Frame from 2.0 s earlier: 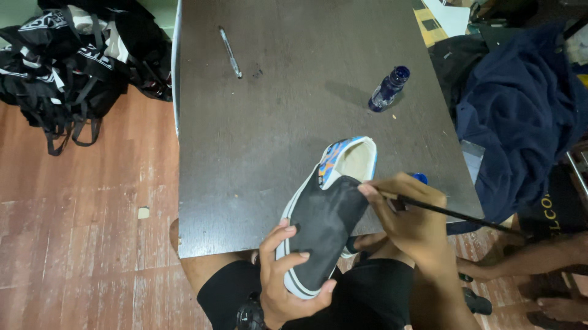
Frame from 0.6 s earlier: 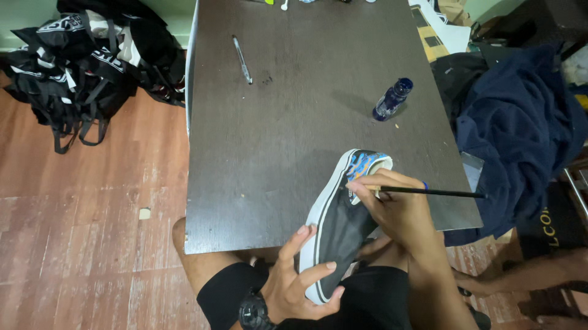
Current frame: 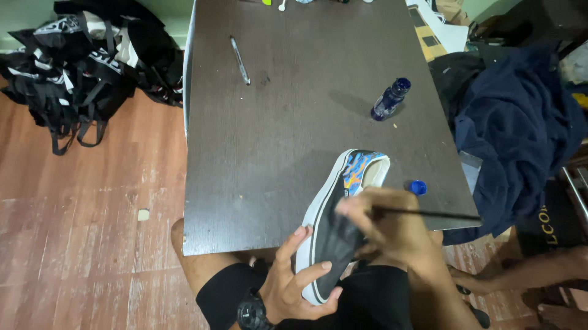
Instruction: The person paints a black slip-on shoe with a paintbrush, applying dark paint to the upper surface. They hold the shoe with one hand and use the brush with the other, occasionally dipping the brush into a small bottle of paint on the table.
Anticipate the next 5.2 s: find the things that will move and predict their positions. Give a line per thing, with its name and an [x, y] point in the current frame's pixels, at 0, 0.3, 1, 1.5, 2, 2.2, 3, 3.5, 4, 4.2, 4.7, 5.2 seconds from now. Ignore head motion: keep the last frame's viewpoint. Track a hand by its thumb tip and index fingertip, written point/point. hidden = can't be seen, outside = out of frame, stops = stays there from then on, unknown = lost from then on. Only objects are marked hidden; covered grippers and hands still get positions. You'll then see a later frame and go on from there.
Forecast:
black slip-on shoe: [337, 225] [337, 225] [333, 217] [330, 212] [325, 213] [325, 211] [323, 204] [319, 201] [313, 197] [311, 198] [313, 198] [320, 201]
long black paintbrush: [413, 213] [405, 196] [398, 240] [428, 242] [426, 267] [432, 231] [431, 230] [416, 193] [402, 184] [398, 177] [412, 181] [407, 222]
left hand: [340, 287]/[326, 265] [338, 289]/[323, 264] [336, 280]/[305, 244] [344, 303]/[297, 238] [342, 279]/[317, 252] [340, 277]/[320, 258] [340, 278]/[320, 262] [322, 266]/[305, 245] [304, 257]/[290, 238] [302, 256]/[286, 238] [307, 256]/[297, 239] [328, 272]/[318, 261]
right hand: [343, 208]/[349, 218] [344, 212]/[343, 213] [342, 237]/[329, 246] [356, 237]/[350, 233] [340, 261]/[344, 267] [361, 227]/[359, 230] [361, 222]/[359, 232] [360, 181]/[355, 191] [349, 180]/[345, 190] [349, 172]/[346, 181] [360, 178]/[358, 191] [342, 207]/[340, 205]

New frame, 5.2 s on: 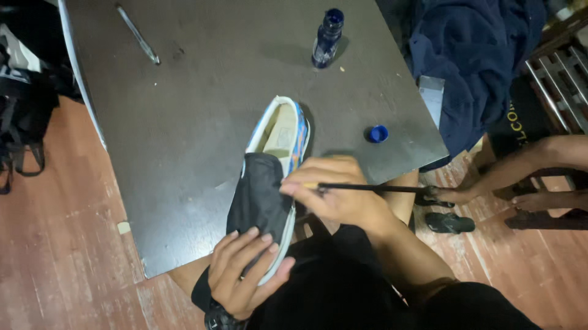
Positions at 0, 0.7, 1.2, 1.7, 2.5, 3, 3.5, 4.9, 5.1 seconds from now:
black slip-on shoe: [266, 183] [276, 185] [287, 185] [287, 182] [296, 187] [284, 187] [280, 195] [246, 159] [249, 158]
long black paintbrush: [356, 187] [294, 186] [258, 195] [274, 175] [308, 164] [329, 186] [378, 149] [317, 176] [308, 170]
left hand: [293, 255]/[277, 250] [276, 262]/[252, 280] [272, 267]/[264, 294] [277, 265]/[230, 259] [282, 267]/[283, 296] [292, 265]/[302, 286] [292, 268]/[301, 283] [234, 199]/[221, 180] [238, 200]/[220, 178]
right hand: [282, 190]/[282, 187] [269, 193]/[265, 187] [265, 239]/[284, 232] [275, 211]/[285, 209] [287, 180]/[294, 179] [280, 233]/[279, 233] [318, 166]/[313, 167] [285, 154]/[268, 150] [255, 172]/[243, 178]

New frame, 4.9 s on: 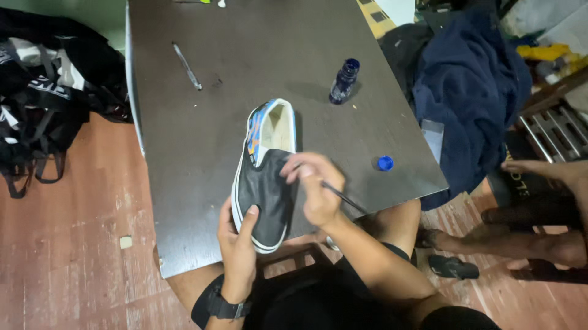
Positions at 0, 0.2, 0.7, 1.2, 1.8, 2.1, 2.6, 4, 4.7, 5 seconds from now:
long black paintbrush: [331, 189] [323, 185] [314, 187] [314, 195] [312, 192] [312, 189] [331, 180] [348, 137] [343, 144] [340, 148]
clear ballpoint pen: [187, 66] [187, 66] [187, 66] [187, 66] [187, 66] [187, 66] [187, 66] [187, 66] [186, 64] [206, 68]
left hand: [253, 208]/[242, 192] [257, 209]/[241, 189] [261, 221]/[237, 186] [253, 225]/[230, 189] [260, 228]/[239, 191] [261, 226]/[236, 192] [267, 223]/[239, 188] [235, 192]/[224, 172] [224, 100]/[203, 86] [212, 98]/[210, 92]
right hand: [305, 167]/[290, 164] [276, 183]/[265, 187] [276, 183]/[266, 183] [281, 198]/[277, 202] [284, 198]/[273, 204] [288, 185]/[275, 183] [284, 192]/[277, 199] [295, 138]/[290, 140] [287, 157]/[286, 163] [284, 164]/[282, 174]

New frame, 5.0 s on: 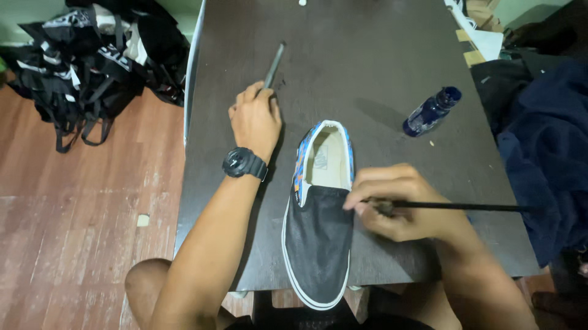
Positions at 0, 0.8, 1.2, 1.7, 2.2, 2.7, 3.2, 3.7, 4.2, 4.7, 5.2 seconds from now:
long black paintbrush: [446, 206] [438, 191] [434, 211] [410, 213] [418, 231] [416, 213] [418, 201] [431, 196] [424, 196] [421, 203] [434, 189]
clear ballpoint pen: [274, 68] [292, 72] [299, 73] [300, 72] [301, 73] [301, 72] [304, 71] [303, 70] [302, 73] [302, 71] [296, 72]
left hand: [273, 102]/[272, 94] [274, 99]/[276, 83] [290, 110]/[292, 103] [283, 112]/[292, 109] [294, 118]/[305, 112] [307, 117]/[316, 104] [316, 112]/[316, 108] [319, 118]/[319, 117] [314, 113]/[313, 116] [311, 111]/[310, 112] [290, 110]/[294, 104]
right hand: [357, 207]/[351, 217] [360, 200]/[358, 209] [355, 199]/[347, 206] [352, 212]/[349, 218] [348, 207]/[336, 208] [353, 229]/[341, 231] [351, 206]/[345, 205] [355, 205]/[349, 207] [354, 198]/[350, 199] [350, 211]/[345, 213] [356, 193]/[349, 193]

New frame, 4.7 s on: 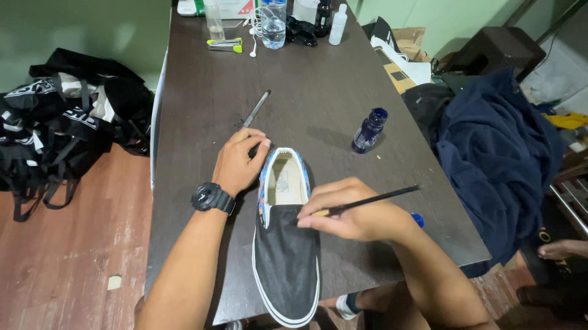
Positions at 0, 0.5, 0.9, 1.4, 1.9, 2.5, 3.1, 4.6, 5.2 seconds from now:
long black paintbrush: [358, 204] [367, 190] [366, 199] [347, 212] [353, 213] [351, 218] [333, 225] [338, 210] [357, 208]
clear ballpoint pen: [255, 110] [252, 112] [254, 115] [247, 114] [242, 111] [252, 112] [258, 115] [236, 113] [245, 104]
left hand: [267, 142]/[267, 144] [250, 144]/[254, 139] [251, 145]/[251, 138] [255, 143]/[250, 144] [253, 143]/[249, 142] [252, 144]/[247, 141] [254, 146]/[253, 127] [255, 145]/[256, 142] [254, 146]/[255, 143]
right hand: [301, 221]/[297, 223] [305, 204]/[300, 205] [302, 221]/[298, 226] [301, 239]/[299, 236] [302, 245]/[297, 246] [299, 238]/[295, 238] [304, 255]/[301, 255] [303, 248]/[301, 247] [304, 233]/[299, 232]

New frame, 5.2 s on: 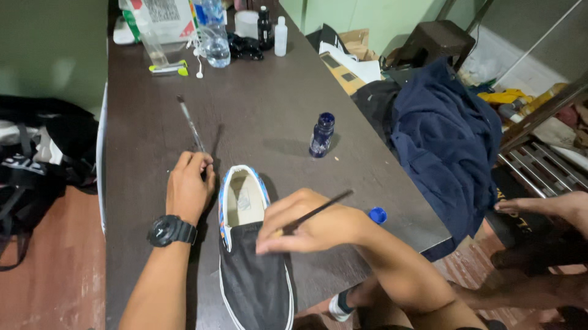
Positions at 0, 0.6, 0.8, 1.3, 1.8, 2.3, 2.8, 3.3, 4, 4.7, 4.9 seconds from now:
long black paintbrush: [309, 215] [308, 210] [309, 215] [296, 209] [295, 223] [290, 242] [284, 249] [308, 259] [269, 263] [303, 228] [297, 242]
clear ballpoint pen: [192, 127] [198, 131] [204, 136] [196, 141] [174, 160] [222, 142] [197, 150] [193, 149] [204, 143] [217, 143] [215, 143]
left hand: [210, 168]/[209, 164] [209, 169]/[209, 167] [211, 168]/[210, 164] [212, 167]/[220, 159] [212, 168]/[211, 161] [215, 165]/[219, 160] [210, 167]/[216, 155] [223, 166]/[217, 165] [217, 167]/[218, 160] [209, 166]/[213, 162] [209, 166]/[213, 163]
right hand: [259, 250]/[255, 250] [257, 232]/[251, 233] [256, 252]/[251, 253] [260, 252]/[257, 249] [270, 274]/[261, 266] [265, 279]/[258, 285] [262, 267]/[258, 265] [271, 287]/[250, 292] [252, 290]/[253, 281] [252, 263]/[253, 257] [254, 284]/[249, 278]

